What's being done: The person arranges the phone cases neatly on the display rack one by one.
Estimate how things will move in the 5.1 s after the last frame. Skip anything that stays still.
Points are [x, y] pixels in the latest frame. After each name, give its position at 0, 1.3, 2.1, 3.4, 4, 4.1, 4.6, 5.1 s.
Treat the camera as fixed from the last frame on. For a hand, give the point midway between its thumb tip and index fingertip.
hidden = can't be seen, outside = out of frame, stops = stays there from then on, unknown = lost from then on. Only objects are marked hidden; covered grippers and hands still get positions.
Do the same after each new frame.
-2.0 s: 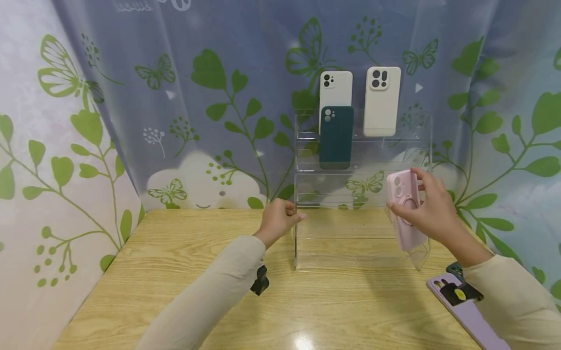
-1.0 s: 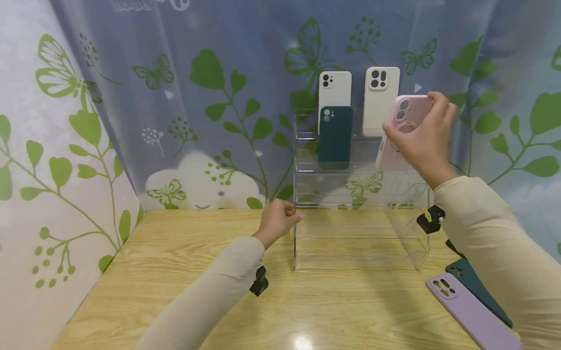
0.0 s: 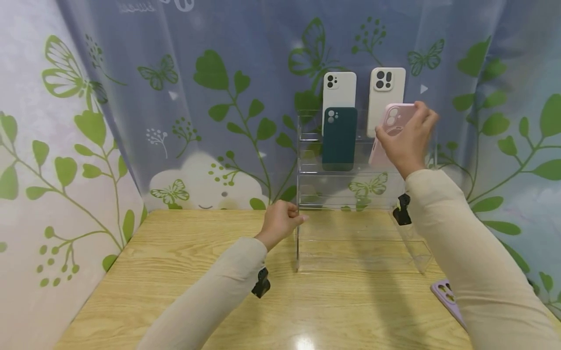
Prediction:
lilac phone case: [450, 302] [450, 302] [450, 302] [450, 302] [479, 325] [479, 325] [461, 327] [459, 326]
right hand: [391, 117] [379, 135] [381, 142] [433, 245] [438, 278] [437, 279] [425, 287] [422, 289]

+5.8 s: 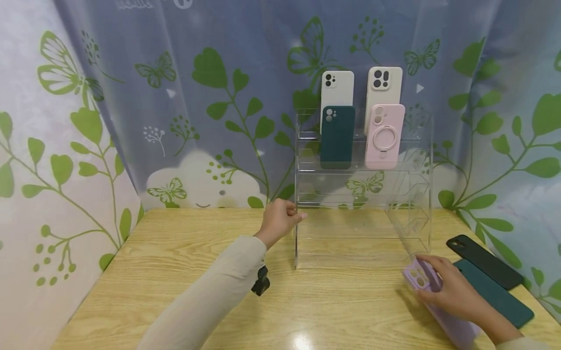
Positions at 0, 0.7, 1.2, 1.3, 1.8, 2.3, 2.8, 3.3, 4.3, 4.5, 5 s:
lilac phone case: [441, 304] [398, 255] [371, 223] [367, 215] [356, 186] [353, 163] [343, 163] [336, 170] stops
right hand: [407, 268] [378, 222] [359, 192] [356, 186] [351, 156] [352, 137] [342, 140] [334, 146] [333, 146] [335, 145] [351, 154]

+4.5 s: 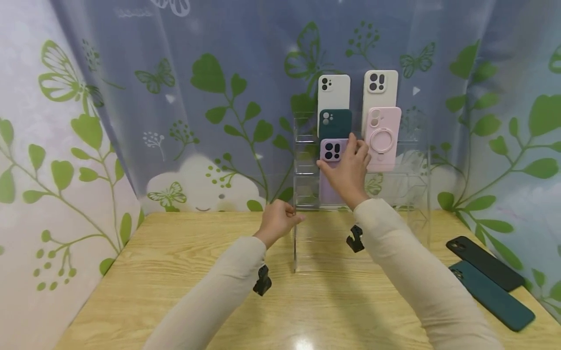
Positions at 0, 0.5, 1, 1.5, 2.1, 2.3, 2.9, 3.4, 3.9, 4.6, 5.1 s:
dark teal phone case: [491, 295] [491, 295] [491, 295] [491, 295] [491, 295] [481, 292] [481, 295] [477, 297] [478, 298] [468, 284] [449, 259]
right hand: [333, 148] [348, 156] [380, 178] [418, 204] [446, 246] [450, 257] [451, 269] [446, 272] [446, 272] [439, 253] [429, 227]

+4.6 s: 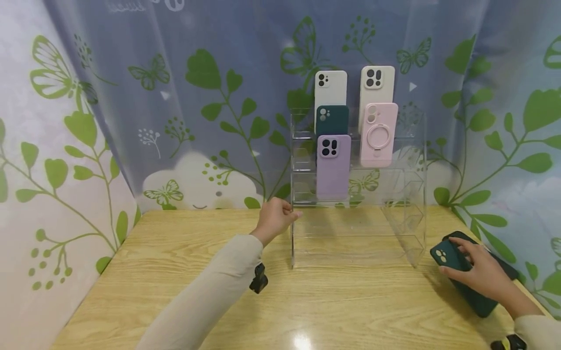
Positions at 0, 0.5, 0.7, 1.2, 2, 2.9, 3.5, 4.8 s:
dark teal phone case: [463, 278] [444, 254] [434, 242] [408, 206] [390, 164] [378, 170] stops
right hand: [435, 248] [425, 223] [418, 211] [401, 179] [391, 142] [375, 149] [373, 150] [397, 163]

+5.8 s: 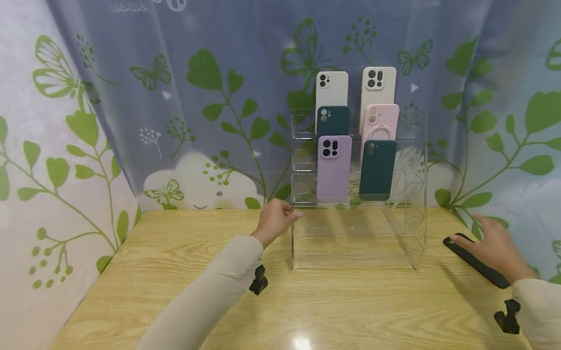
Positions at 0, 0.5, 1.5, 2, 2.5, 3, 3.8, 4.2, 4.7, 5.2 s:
black phone case: [478, 262] [477, 257] [471, 258] [468, 259] [466, 248] [461, 229] [408, 202] [371, 194] [341, 199] [334, 203]
right hand: [452, 221] [451, 242] [449, 247] [446, 247] [455, 228] [456, 211] [405, 185] [370, 181] [340, 188] [332, 190]

